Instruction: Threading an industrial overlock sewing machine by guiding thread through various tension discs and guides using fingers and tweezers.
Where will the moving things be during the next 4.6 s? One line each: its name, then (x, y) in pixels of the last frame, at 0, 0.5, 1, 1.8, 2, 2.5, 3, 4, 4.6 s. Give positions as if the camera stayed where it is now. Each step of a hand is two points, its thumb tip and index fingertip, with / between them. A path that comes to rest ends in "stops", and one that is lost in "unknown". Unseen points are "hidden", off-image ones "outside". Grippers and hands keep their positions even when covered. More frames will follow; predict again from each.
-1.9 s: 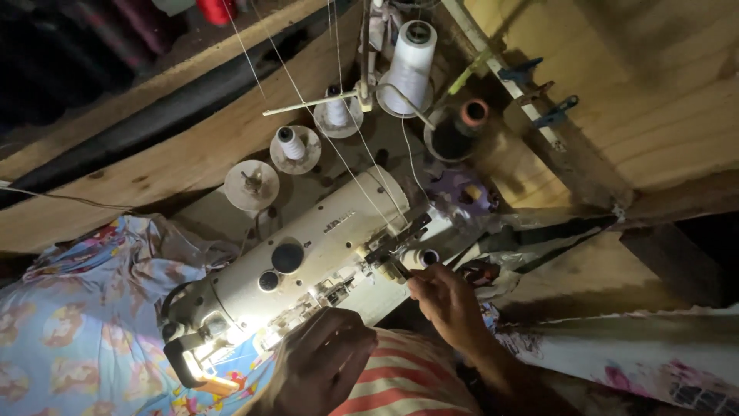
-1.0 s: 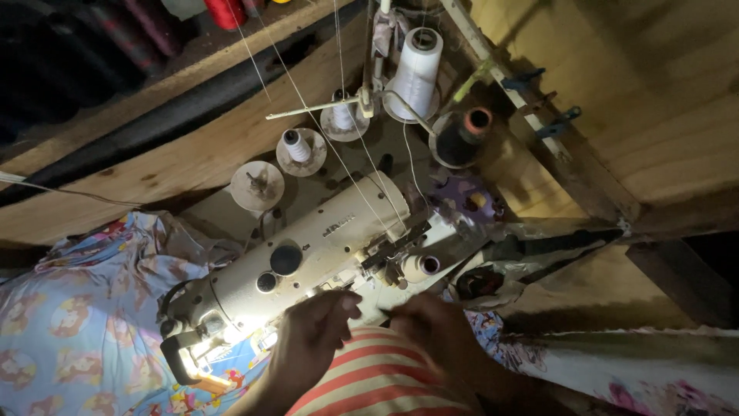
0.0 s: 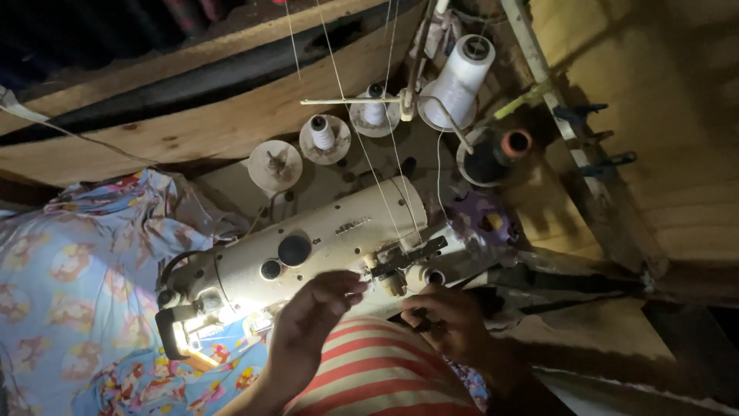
metal tweezers: (421, 317) (425, 300) (419, 289) (414, 293) (413, 294) (409, 298) (431, 312) hidden hidden
white sewing thread: (381, 289) (390, 292) (384, 279) (411, 363) (410, 344) (399, 334) (398, 334) (408, 335) (431, 345)
left hand: (342, 305)/(343, 313) (376, 299)/(361, 311) (373, 282)/(356, 299) (408, 377)/(419, 359) (406, 363)/(405, 358) (412, 386)/(408, 388) (413, 394)/(405, 398) (397, 357)/(413, 356) (399, 361)/(426, 343)
right hand: (413, 315)/(402, 309) (409, 297)/(411, 292) (409, 281)/(410, 277) (437, 338)/(437, 343) (435, 324)/(444, 323) (408, 273)/(408, 275) (414, 304)/(411, 301) (411, 353)/(414, 372) (552, 307)/(552, 305)

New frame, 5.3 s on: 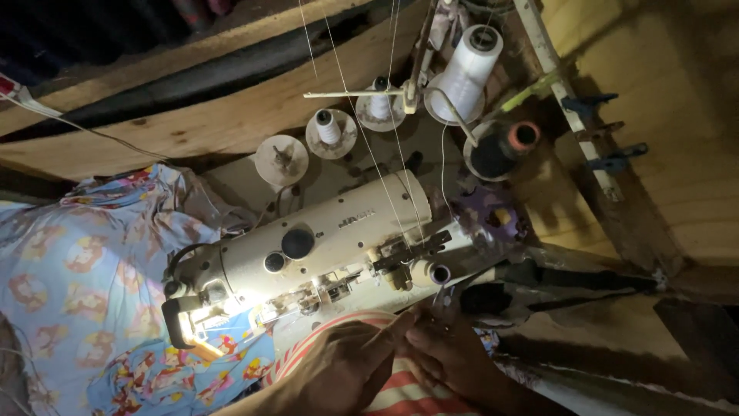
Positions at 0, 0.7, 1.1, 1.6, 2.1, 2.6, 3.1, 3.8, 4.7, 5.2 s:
metal tweezers: hidden hidden (413, 317) (412, 289) (408, 294) (385, 343) outside (374, 305) stops
white sewing thread: (412, 312) (384, 300) (381, 289) (374, 271) (377, 272) (335, 282) (342, 361) (349, 284) stops
left hand: (391, 359)/(413, 310) (375, 295)/(368, 303) (378, 289)/(365, 302) (365, 275)/(363, 271) (372, 276)/(366, 270) (301, 289)/(298, 299) (300, 414)/outside (329, 299)/(327, 308) (331, 297)/(333, 291) (330, 293)/(331, 290)
right hand: (407, 333)/(407, 336) (394, 311)/(390, 309) (391, 299)/(383, 293) (395, 277)/(388, 272) (389, 279)/(384, 274) (377, 338)/(365, 313) outside/(317, 393) (360, 291)/(356, 280) stops

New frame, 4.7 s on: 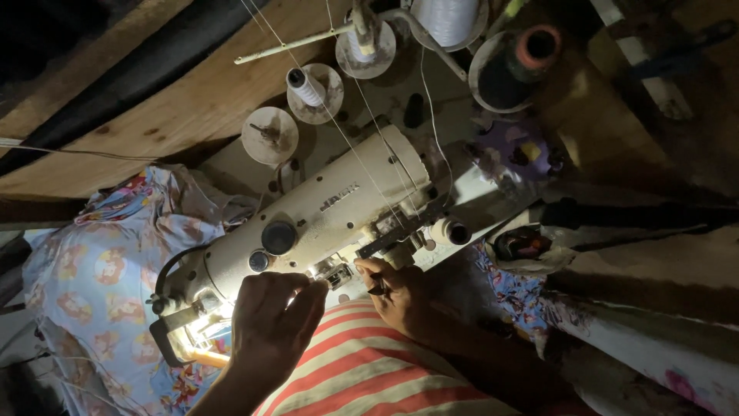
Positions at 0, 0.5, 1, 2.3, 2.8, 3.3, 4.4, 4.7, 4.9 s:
left hand: (323, 290)/(320, 287) (321, 286)/(317, 287) (321, 286)/(317, 285) (321, 285)/(318, 286) (322, 286)/(318, 285) (322, 282)/(318, 285) (332, 284)/(331, 277) (327, 281)/(330, 276) (330, 280)/(336, 271)

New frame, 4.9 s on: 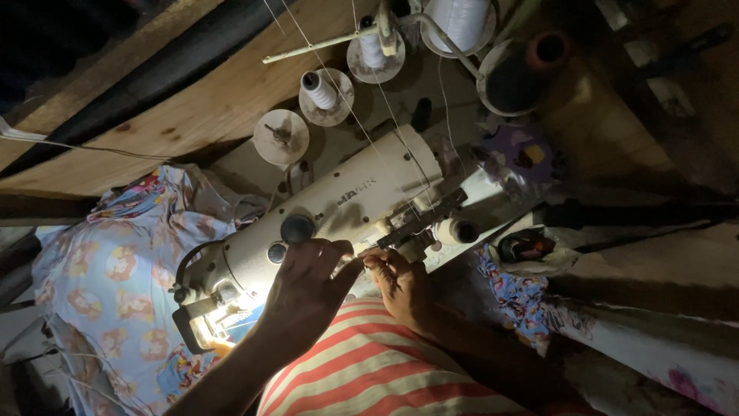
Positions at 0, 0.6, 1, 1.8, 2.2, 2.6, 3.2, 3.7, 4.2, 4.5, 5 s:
left hand: (348, 272)/(356, 261) (351, 274)/(357, 264) (351, 273)/(358, 261) (358, 268)/(362, 263) (358, 269)/(366, 258) (358, 271)/(369, 254) (329, 276)/(333, 273) (343, 271)/(350, 271) (350, 267)/(352, 272) (350, 271)/(354, 272) (355, 272)/(356, 274)
right hand: (371, 262)/(364, 264) (370, 259)/(366, 265) (373, 259)/(366, 267) (372, 262)/(361, 260) (371, 259)/(361, 259) (372, 257)/(367, 265) (373, 260)/(362, 249) (366, 258)/(365, 281) (369, 255)/(368, 275) (368, 254)/(368, 280) (368, 254)/(368, 281)

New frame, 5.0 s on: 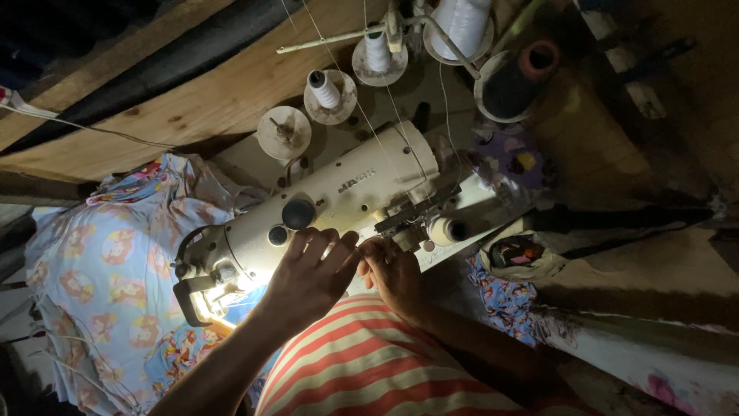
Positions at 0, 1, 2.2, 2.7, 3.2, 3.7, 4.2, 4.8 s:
metal tweezers: (386, 258) (343, 356) (344, 269) (344, 269) (349, 274) (355, 275) (337, 323) (327, 282)
white sewing thread: (359, 245) (294, 324) (306, 277) (304, 268) (319, 264) (325, 263) (242, 307) (292, 280)
left hand: (352, 255)/(352, 257) (307, 345)/(286, 349) (277, 309)/(281, 313) (278, 288)/(280, 279) (308, 271)/(302, 268) (314, 277)/(306, 278) (252, 351)/(262, 339) (272, 292)/(274, 306)
right hand: (364, 242)/(363, 269) (320, 358)/(306, 325) (333, 261)/(357, 284) (329, 263)/(356, 283) (329, 264)/(342, 262) (333, 275)/(333, 265) (315, 325)/(294, 299) (307, 278)/(315, 288)

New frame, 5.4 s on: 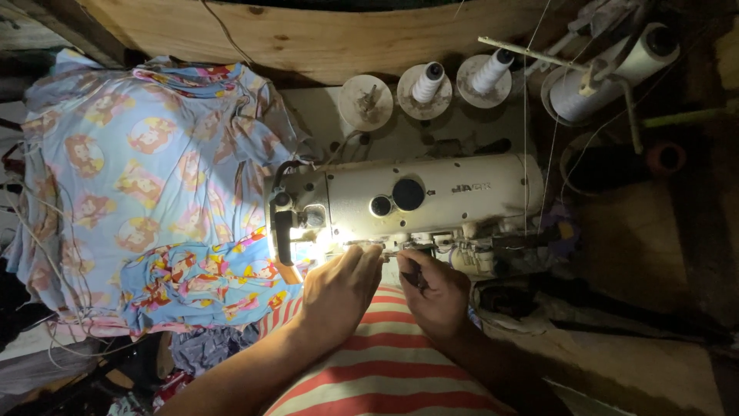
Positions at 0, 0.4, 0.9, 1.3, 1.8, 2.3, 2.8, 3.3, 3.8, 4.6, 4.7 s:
metal tweezers: (415, 275) (411, 272) (381, 308) (355, 338) (366, 279) (362, 272) (358, 271) (357, 271) (357, 271) (372, 301) (365, 290)
white sewing thread: (389, 254) (389, 254) (337, 261) (313, 317) (323, 262) (330, 258) (330, 258) (327, 259) (327, 260) (301, 266) (295, 267)
left hand: (380, 262)/(379, 250) (379, 263)/(379, 254) (274, 346)/(293, 330) (297, 338)/(284, 347) (300, 271)/(277, 294) (311, 265)/(294, 277) (305, 266)/(294, 276) (297, 263)/(289, 279) (297, 261)/(289, 280) (257, 276)/(259, 281) (249, 275)/(253, 278)
right hand: (400, 265)/(400, 253) (396, 265)/(395, 254) (388, 330)/(385, 301) (321, 331)/(319, 331) (344, 268)/(343, 264) (345, 263)/(344, 259) (343, 265)/(344, 259) (342, 264)/(343, 259) (344, 268)/(344, 264) (347, 282)/(345, 271) (341, 274)/(338, 260)

